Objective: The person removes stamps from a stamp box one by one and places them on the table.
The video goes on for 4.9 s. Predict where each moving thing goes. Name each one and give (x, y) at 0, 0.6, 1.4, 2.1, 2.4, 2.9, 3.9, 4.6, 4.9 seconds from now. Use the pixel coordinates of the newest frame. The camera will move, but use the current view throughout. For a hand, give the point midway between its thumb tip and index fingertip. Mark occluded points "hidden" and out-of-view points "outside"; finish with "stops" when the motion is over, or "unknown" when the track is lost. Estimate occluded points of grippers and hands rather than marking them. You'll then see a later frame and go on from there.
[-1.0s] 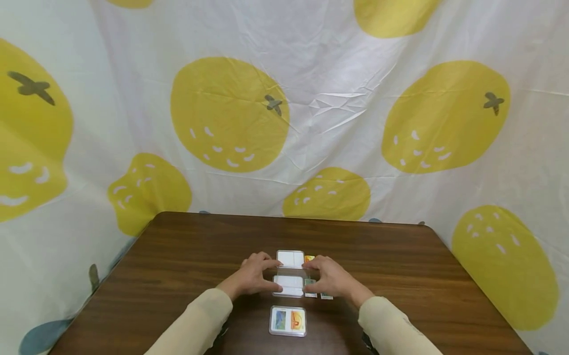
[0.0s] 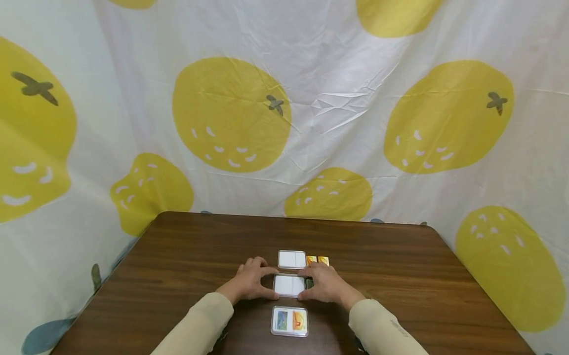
left hand: (282, 279) (283, 279) (283, 278) (283, 278) (283, 279) (283, 279) (280, 277) (276, 292) (280, 300)
right hand: (300, 280) (301, 281) (301, 281) (301, 281) (301, 281) (301, 282) (309, 276) (311, 292) (307, 303)

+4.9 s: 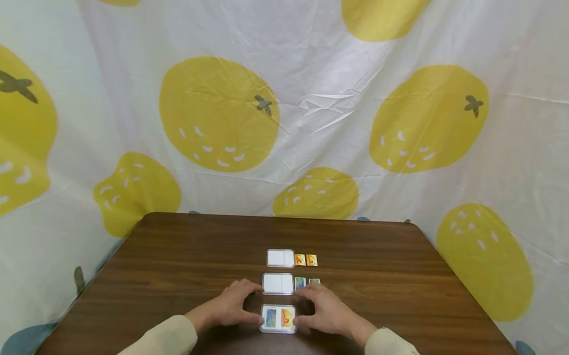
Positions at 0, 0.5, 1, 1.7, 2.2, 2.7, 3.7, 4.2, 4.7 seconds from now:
left hand: (268, 298) (271, 308) stops
right hand: (295, 299) (289, 307) (288, 310) (289, 310) stops

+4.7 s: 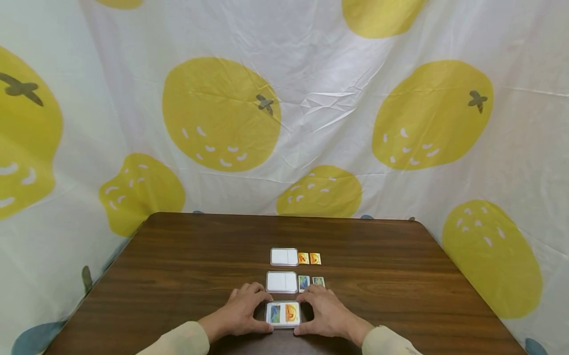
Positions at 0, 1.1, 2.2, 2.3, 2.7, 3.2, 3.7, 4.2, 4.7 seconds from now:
clear plastic box lid: (284, 313) (283, 313) (283, 313) (283, 313) (282, 311) (281, 311) (281, 310) (275, 307) (263, 300)
left hand: (278, 307) (278, 309) (278, 309) (279, 308) (282, 307) (283, 304) (281, 302) (276, 298) (265, 293)

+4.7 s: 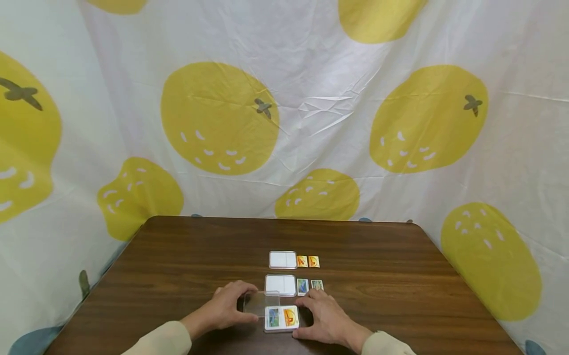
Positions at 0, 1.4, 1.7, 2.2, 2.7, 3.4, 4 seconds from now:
clear plastic box lid: (261, 304) (233, 288) (235, 285) (238, 287) stops
left hand: (263, 297) (237, 283) (238, 281) (241, 282) (241, 279) (247, 276) (259, 285)

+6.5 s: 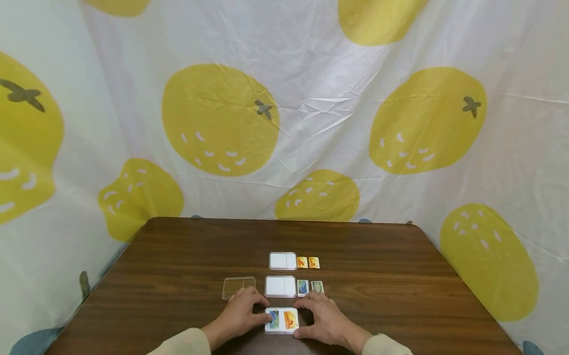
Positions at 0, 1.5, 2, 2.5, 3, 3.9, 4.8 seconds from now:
blue-green stamp: (274, 319) (273, 318) (273, 316) (271, 313) (269, 309) (235, 314) (223, 317)
left hand: (276, 306) (275, 304) (273, 306) (272, 301) (269, 296) (237, 302) (226, 304)

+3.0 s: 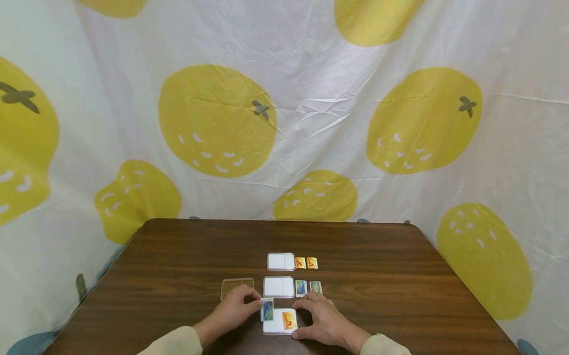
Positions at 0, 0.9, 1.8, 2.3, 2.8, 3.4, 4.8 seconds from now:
blue-green stamp: (268, 310) (233, 316) (221, 319) (219, 319) (217, 319) (215, 321) hidden
left hand: (268, 297) (236, 303) (224, 306) (224, 306) (222, 304) (220, 304) (264, 299)

